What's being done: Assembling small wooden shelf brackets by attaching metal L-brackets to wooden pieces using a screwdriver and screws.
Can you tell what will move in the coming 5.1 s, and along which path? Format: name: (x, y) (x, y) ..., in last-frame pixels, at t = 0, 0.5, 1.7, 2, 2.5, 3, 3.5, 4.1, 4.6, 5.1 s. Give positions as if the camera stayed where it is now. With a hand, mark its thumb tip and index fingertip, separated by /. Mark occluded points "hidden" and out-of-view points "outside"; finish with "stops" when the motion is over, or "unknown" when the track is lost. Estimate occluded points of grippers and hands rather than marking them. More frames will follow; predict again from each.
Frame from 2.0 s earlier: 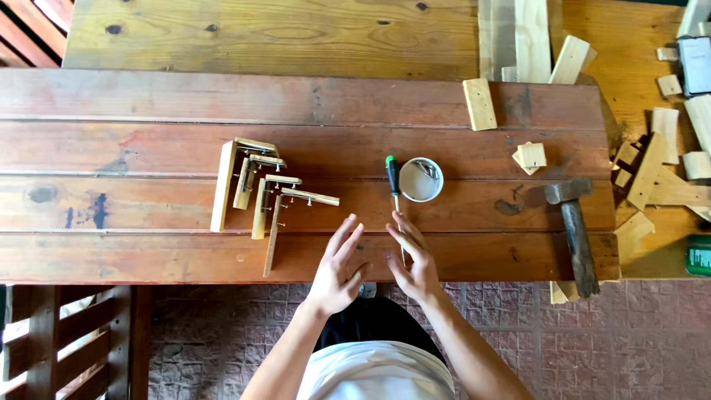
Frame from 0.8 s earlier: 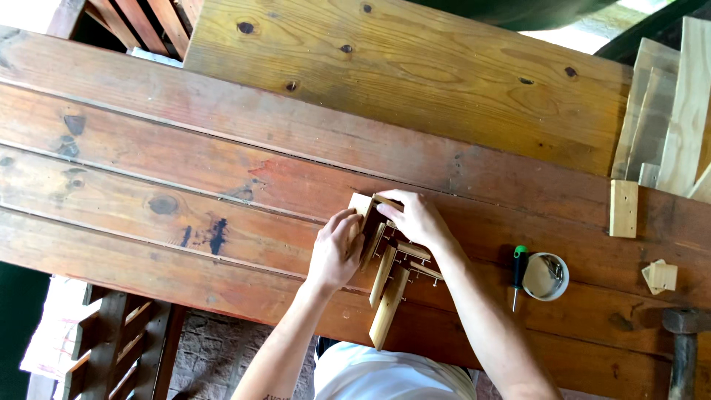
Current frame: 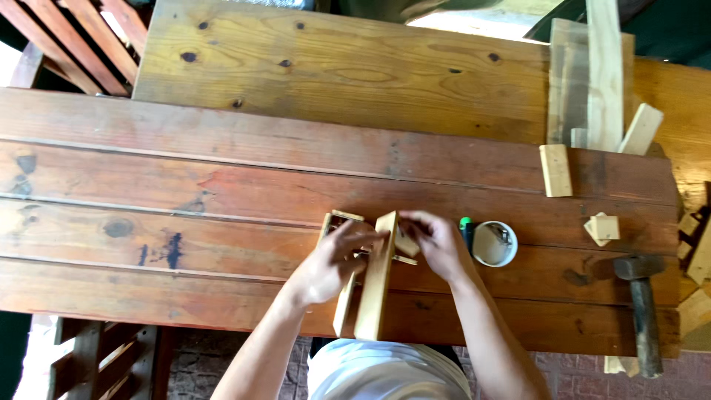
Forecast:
green and black screwdriver: (467, 236) (467, 236) (467, 236) (467, 236) (464, 248) (549, 298) (538, 312) (539, 322) (485, 262) (484, 254)
long wooden board with holes: (377, 276) (439, 305) (455, 262) (453, 263) (456, 267) (450, 268) stops
short wooden block with holes: (407, 243) hidden (456, 288) (458, 287) (464, 287) hidden hidden hidden (464, 293) hidden
left hand: (360, 258)/(380, 233) (433, 303)/(448, 275) (430, 272)/(438, 250) (443, 295)/(449, 296) (465, 299)/(460, 286) (458, 295)/(453, 286) (456, 296)/(452, 284) (455, 296)/(450, 285) (457, 296)/(452, 286) (447, 298)/(445, 290)
right hand: (410, 227)/(400, 216) (447, 277)/(436, 280) (462, 273)/(457, 249) (461, 269)/(455, 256) (466, 280)/(470, 277) (505, 292)/(506, 287) (499, 303)/(495, 298) (497, 307)/(494, 294) (478, 297)/(479, 289) (452, 297)/(456, 291)

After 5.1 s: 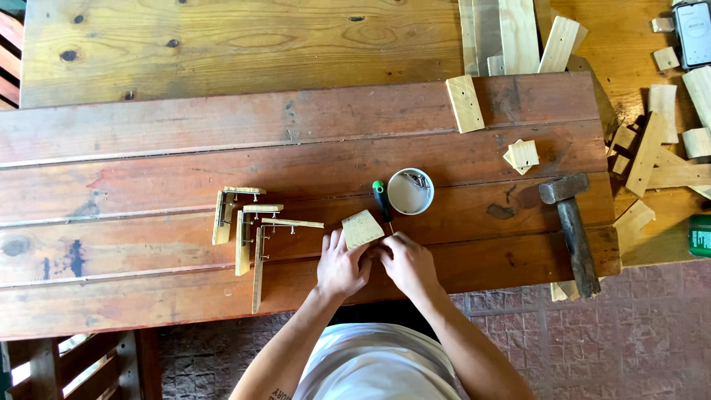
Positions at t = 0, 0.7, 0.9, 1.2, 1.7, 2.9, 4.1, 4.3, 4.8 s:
green and black screwdriver: (384, 207) (384, 207) (384, 207) (384, 207) (382, 217) (414, 242) (381, 213) (376, 208) (376, 208)
left hand: (369, 259)/(365, 251) (368, 257)/(363, 248) (367, 258)/(364, 245) (367, 256)/(366, 247) (372, 247)/(370, 242) (370, 246)/(373, 242) (367, 252)/(380, 239) stops
right hand: (379, 256)/(383, 250) (387, 254)/(382, 247) (383, 258)/(379, 254) (402, 222)/(396, 214) (391, 250)/(395, 247) (387, 236)/(394, 234) (391, 242)/(397, 238) (386, 243)/(390, 236) (408, 212)/(413, 205)

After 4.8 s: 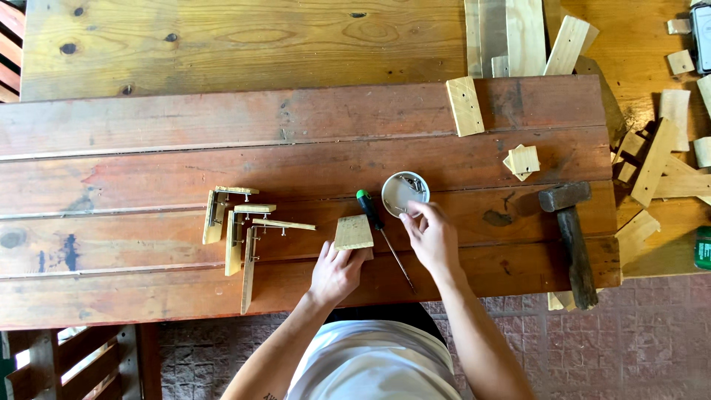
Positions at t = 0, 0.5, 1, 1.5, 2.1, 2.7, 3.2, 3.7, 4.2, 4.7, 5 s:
green and black screwdriver: (377, 222) (377, 222) (377, 222) (369, 218) (402, 249) (384, 274) (376, 211) (369, 208) (373, 213) stops
long wooden board with holes: (353, 232) (352, 231) (352, 221) stops
short wooden block with holes: (366, 254) (361, 253) (341, 280) hidden hidden hidden hidden hidden hidden hidden hidden
left hand: (359, 253)/(373, 247) (358, 254)/(368, 250) (338, 273)/(359, 262) (351, 268)/(364, 262) (345, 263)/(368, 252) (344, 266)/(368, 253) (343, 267)/(368, 253) (349, 264)/(367, 255) (347, 263)/(365, 256) (345, 265)/(370, 249) (350, 261)/(367, 251)
right hand: (403, 216)/(408, 209) (372, 232)/(358, 222) (371, 258)/(376, 244) (397, 261)/(398, 252) (383, 246)/(382, 240) (365, 257)/(371, 254) (387, 242)/(388, 233) (380, 241)/(384, 233) (372, 255)/(370, 253) (400, 223)/(394, 215) (371, 292)/(371, 275)

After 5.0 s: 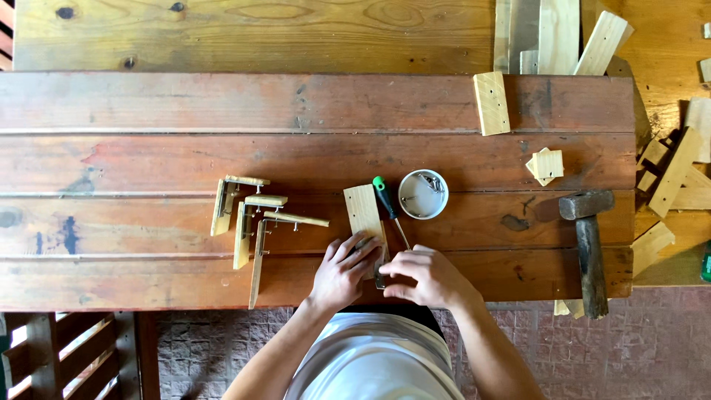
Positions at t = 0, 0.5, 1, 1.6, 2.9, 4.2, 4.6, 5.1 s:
long wooden board with holes: (364, 217) (364, 232) (364, 232) (368, 232) (461, 226) (449, 187) stops
short wooden block with holes: hidden (356, 265) hidden hidden (443, 262) (451, 261) stops
metal L-bracket: (380, 277) (363, 285) (299, 248) (282, 243) stops
left hand: (364, 259)/(382, 250) (341, 269)/(344, 279) (296, 262)/(294, 246) (337, 279)/(331, 259) (458, 283)/(446, 253) (295, 253)/(290, 229) (225, 238)/(206, 210) (234, 233)/(210, 201)
right hand: (385, 293)/(385, 274) (368, 289)/(366, 287) (323, 292)/(316, 289) (383, 255)/(389, 248) (457, 261)/(471, 253) (318, 219)/(316, 205) (256, 198)/(255, 179) (278, 185)/(281, 171)

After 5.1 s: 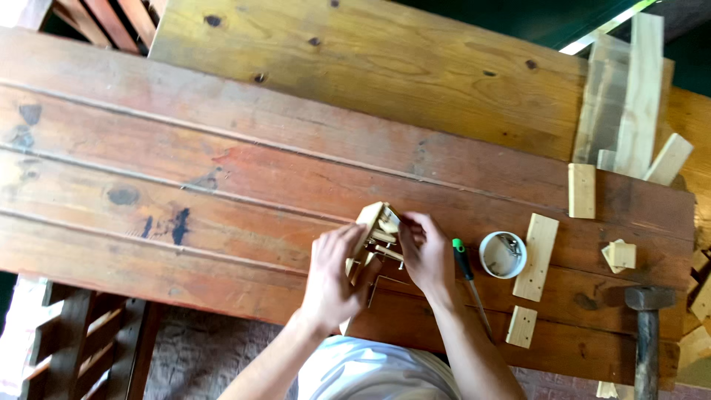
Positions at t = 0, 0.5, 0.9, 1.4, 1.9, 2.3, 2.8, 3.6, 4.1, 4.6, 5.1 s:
green and black screwdriver: (467, 273) (467, 273) (467, 273) (469, 262) (555, 315) (542, 310) (527, 323) (521, 333) (498, 272) (551, 333) (552, 340)
small wooden corner bracket assembly: (378, 220) (444, 285) (431, 285) (449, 276) (456, 265) stops
left hand: (381, 266)/(368, 233) (444, 317)/(453, 291) (446, 327)/(456, 307) (460, 301)/(462, 290) (464, 293)/(468, 281) stops
right hand: (400, 226)/(403, 213) (457, 292)/(450, 290) (446, 301)/(450, 293) (475, 310)/(484, 300) (493, 299)/(499, 294) (489, 297)/(493, 293) (489, 305)/(487, 302) (493, 309)/(489, 293) (484, 305)/(483, 300) (500, 310)/(500, 305) (500, 309)/(503, 307)

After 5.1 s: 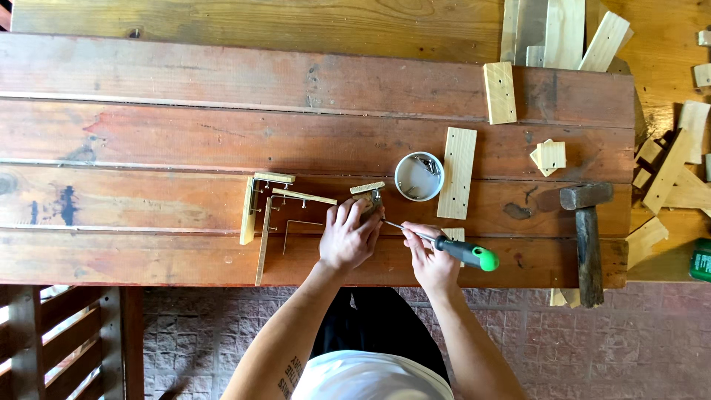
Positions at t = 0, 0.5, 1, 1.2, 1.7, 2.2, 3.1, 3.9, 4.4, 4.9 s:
green and black screwdriver: (447, 247) (441, 254) (445, 256) (419, 190) (384, 179) (384, 179) (453, 229) (423, 222) (428, 210) (392, 186)
small wooden corner bracket assembly: (369, 194) (368, 196) (370, 196) (370, 195) (368, 193) (365, 196) (373, 206) stops
left hand: (380, 224)/(382, 213) (380, 224)/(380, 217) (380, 223)/(382, 212) (381, 224)/(383, 213) (380, 224)/(379, 216) (380, 220)/(383, 208) (386, 236)/(391, 217) (382, 235)/(388, 222) (381, 236)/(383, 229) (382, 240)/(383, 228)
right hand: (405, 229)/(408, 226) (402, 237)/(405, 231) (417, 233)/(408, 219) (410, 224)/(409, 211) (384, 227)/(387, 218) (408, 211)/(415, 203) (411, 220)/(409, 215) (399, 218)/(389, 210) (411, 219)/(403, 199) (407, 230)/(406, 224)

